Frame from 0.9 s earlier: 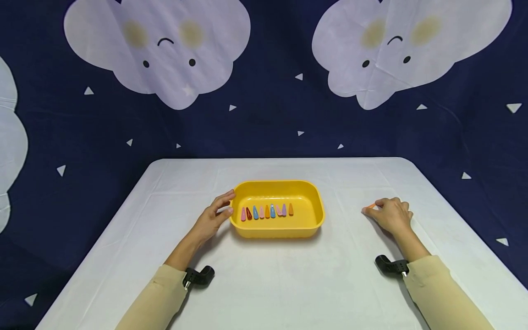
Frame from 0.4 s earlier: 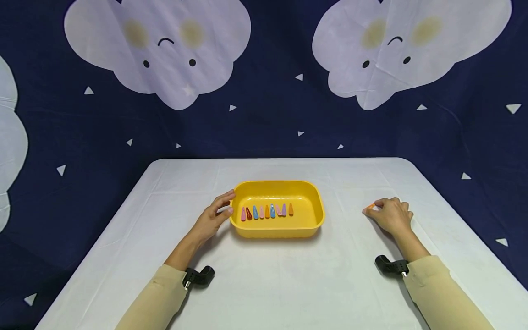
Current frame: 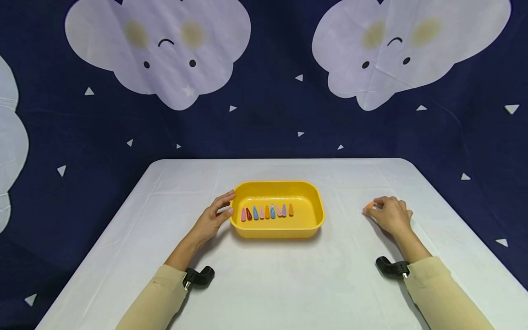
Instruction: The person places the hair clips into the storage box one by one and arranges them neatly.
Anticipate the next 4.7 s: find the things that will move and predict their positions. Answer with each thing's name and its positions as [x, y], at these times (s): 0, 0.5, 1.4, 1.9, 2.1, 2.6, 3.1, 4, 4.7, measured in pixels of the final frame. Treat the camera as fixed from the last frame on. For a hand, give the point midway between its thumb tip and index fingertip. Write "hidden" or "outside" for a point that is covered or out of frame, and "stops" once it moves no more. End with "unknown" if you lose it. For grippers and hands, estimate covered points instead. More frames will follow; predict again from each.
orange hair clip: [370, 206] [363, 201] [329, 194] [312, 196] [308, 197] [300, 198] [297, 200] [296, 205] [297, 211]
right hand: [371, 206] [363, 200] [330, 194] [312, 197] [308, 198] [302, 200] [298, 201] [296, 206] [297, 209]

